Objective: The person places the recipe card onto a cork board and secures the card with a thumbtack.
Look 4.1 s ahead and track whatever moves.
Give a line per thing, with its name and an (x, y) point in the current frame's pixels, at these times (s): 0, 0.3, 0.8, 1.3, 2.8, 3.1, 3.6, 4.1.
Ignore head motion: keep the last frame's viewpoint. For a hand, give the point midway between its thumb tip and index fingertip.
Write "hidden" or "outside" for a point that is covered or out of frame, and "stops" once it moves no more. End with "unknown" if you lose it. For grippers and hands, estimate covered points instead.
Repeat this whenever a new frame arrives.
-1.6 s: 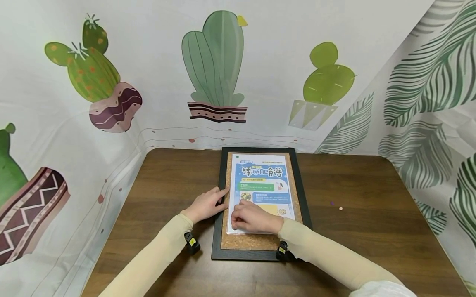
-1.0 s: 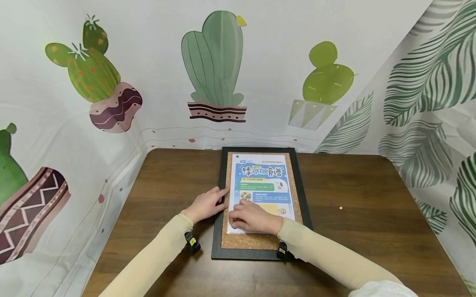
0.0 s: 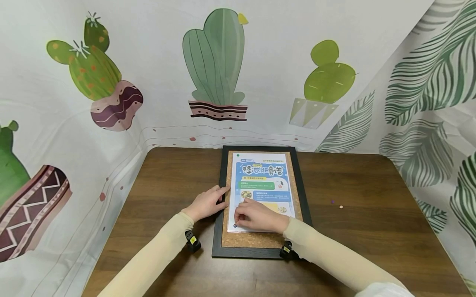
right hand: (237, 224) (249, 219) (278, 212) (307, 210) (344, 207) stops

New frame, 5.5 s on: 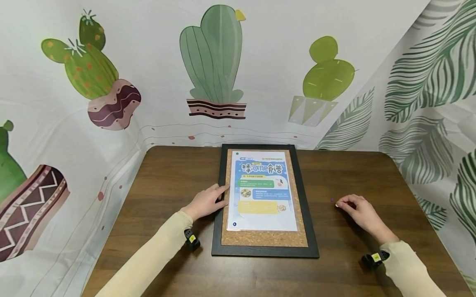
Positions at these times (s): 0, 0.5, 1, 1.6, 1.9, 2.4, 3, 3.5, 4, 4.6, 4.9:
cream thumbtack: (336, 205) (330, 207) (323, 210) (313, 204) (311, 198) (305, 192) (303, 184) (297, 174) (291, 165) (287, 159) (285, 158)
right hand: (339, 206) (333, 208) (325, 209) (316, 203) (312, 198) (308, 192) (305, 183) (300, 174) (293, 163) (288, 158) (287, 156)

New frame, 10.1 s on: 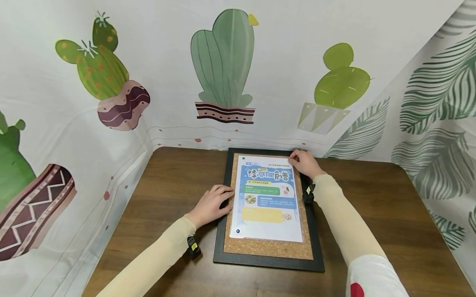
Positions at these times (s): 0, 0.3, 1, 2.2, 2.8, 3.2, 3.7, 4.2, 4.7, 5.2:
right hand: (291, 160) (295, 160) (307, 165) (333, 188) (341, 205) (343, 210) stops

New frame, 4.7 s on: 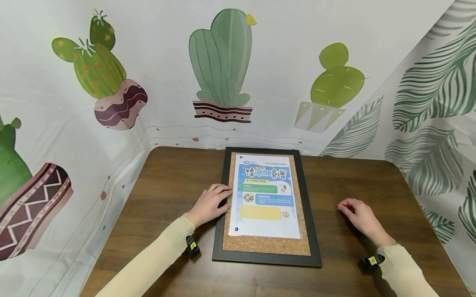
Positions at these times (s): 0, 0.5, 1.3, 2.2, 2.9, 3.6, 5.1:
purple thumbtack: (338, 208) (337, 208) (325, 212) (307, 220) (298, 227) (294, 232) (293, 233)
right hand: (341, 209) (341, 209) (328, 211) (310, 221) (299, 227) (296, 232) (295, 234)

